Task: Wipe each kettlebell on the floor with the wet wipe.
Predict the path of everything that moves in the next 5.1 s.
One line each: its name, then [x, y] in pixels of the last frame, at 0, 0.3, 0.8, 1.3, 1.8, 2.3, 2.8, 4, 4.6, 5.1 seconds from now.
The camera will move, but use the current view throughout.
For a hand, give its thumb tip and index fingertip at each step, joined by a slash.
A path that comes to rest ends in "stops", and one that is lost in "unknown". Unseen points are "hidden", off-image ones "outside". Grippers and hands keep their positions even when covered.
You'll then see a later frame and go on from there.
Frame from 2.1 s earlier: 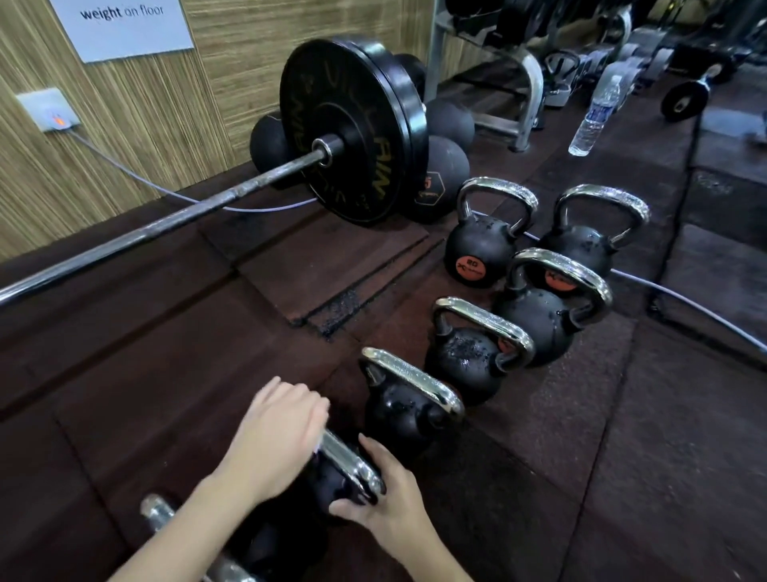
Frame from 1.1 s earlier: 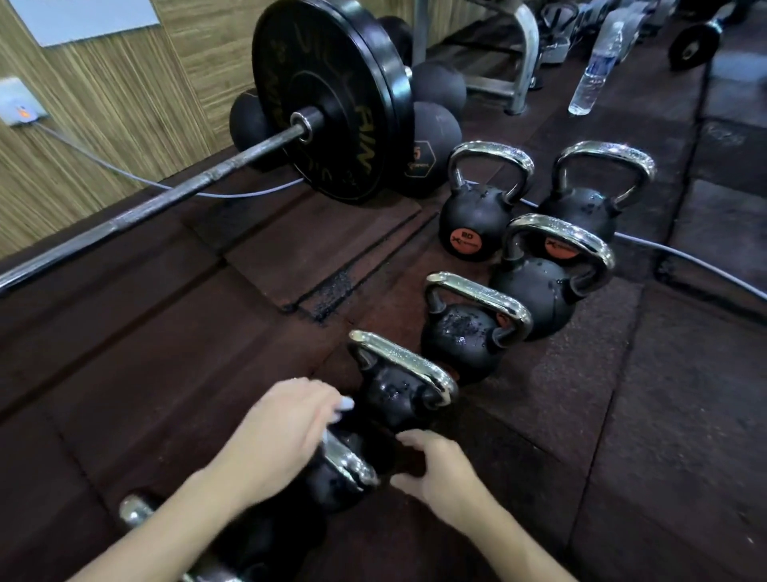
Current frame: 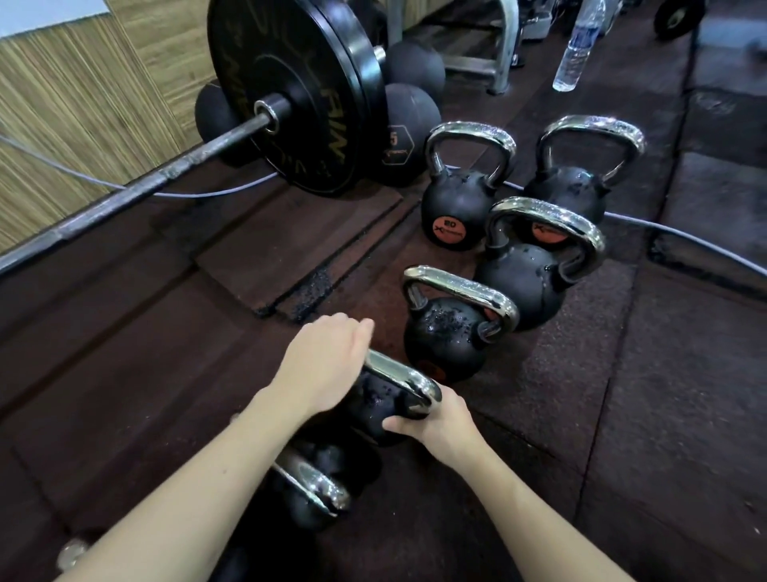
white wet wipe: hidden hidden hidden hidden hidden [354, 354] [399, 390] hidden hidden [421, 270]

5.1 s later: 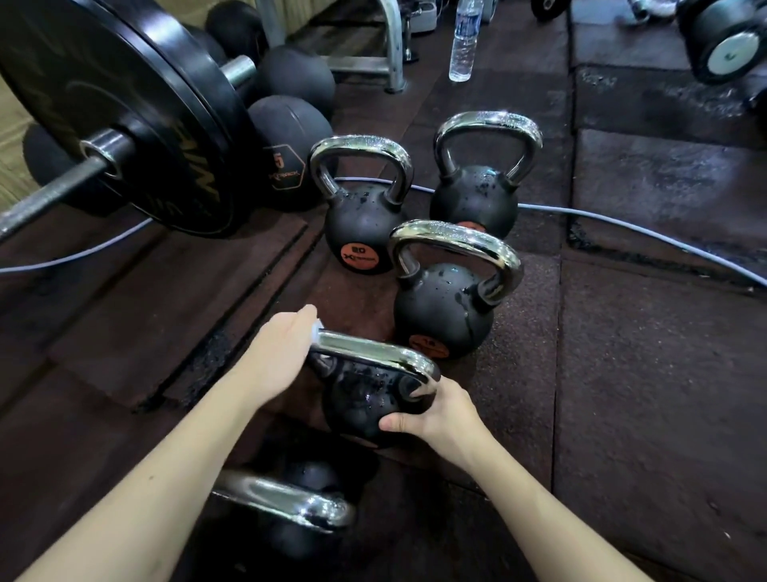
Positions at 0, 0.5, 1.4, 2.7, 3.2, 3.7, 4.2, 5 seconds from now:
white wet wipe: [316, 332] [333, 339] [365, 352] [431, 227] [415, 229] [399, 231] [405, 228] [417, 222]
left hand: [322, 323]/[305, 345] [459, 374]/[450, 382] [355, 323]/[352, 351] [410, 223]/[414, 238] [502, 253]/[488, 267] [391, 226]/[390, 236] [524, 254]/[502, 268] [410, 202]/[413, 217]
right hand: [383, 428]/[402, 395] [412, 410]/[420, 384] [398, 423]/[411, 359] [457, 327]/[474, 297] [461, 317]/[472, 294] [459, 326]/[484, 301] [468, 316]/[474, 296] [461, 323]/[472, 282]

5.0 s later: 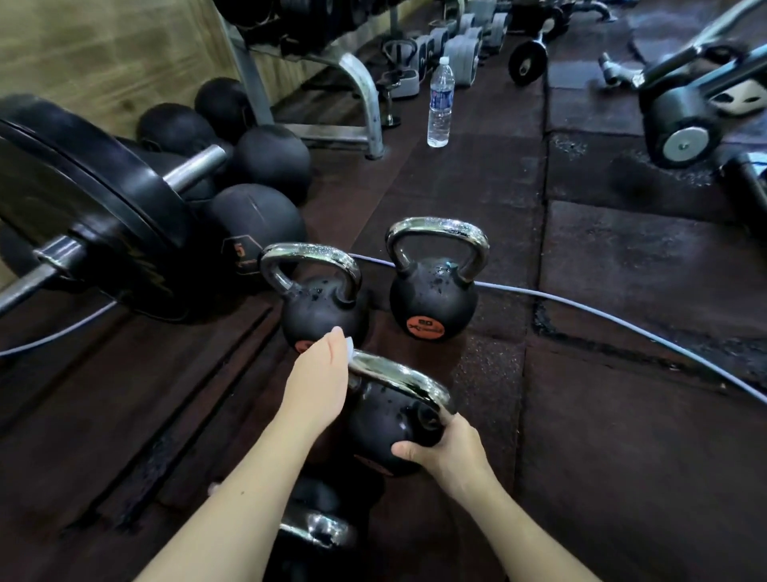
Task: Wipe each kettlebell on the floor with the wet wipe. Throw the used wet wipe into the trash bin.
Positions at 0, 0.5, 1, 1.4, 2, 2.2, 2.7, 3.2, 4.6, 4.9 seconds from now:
white wet wipe: [349, 349] [433, 387] [314, 391] outside hidden hidden hidden hidden hidden hidden
left hand: [340, 330]/[345, 342] [436, 385]/[419, 385] [300, 414]/[316, 388] outside unknown
right hand: [395, 456]/[412, 403] [392, 454]/[413, 404] [398, 493]/[421, 452] outside unknown

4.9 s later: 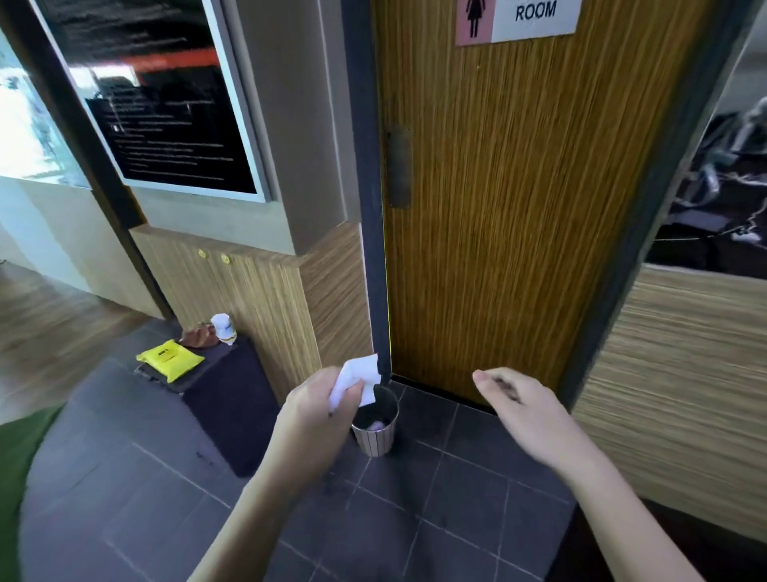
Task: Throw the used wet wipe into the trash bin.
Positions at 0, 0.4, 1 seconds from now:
white wet wipe: [356, 379] [365, 290] [362, 298]
left hand: [353, 383]/[335, 410] [364, 294]/[350, 307] [360, 297]/[359, 303]
right hand: [478, 370]/[471, 375] [440, 294]/[439, 300] [413, 271]/[412, 281]

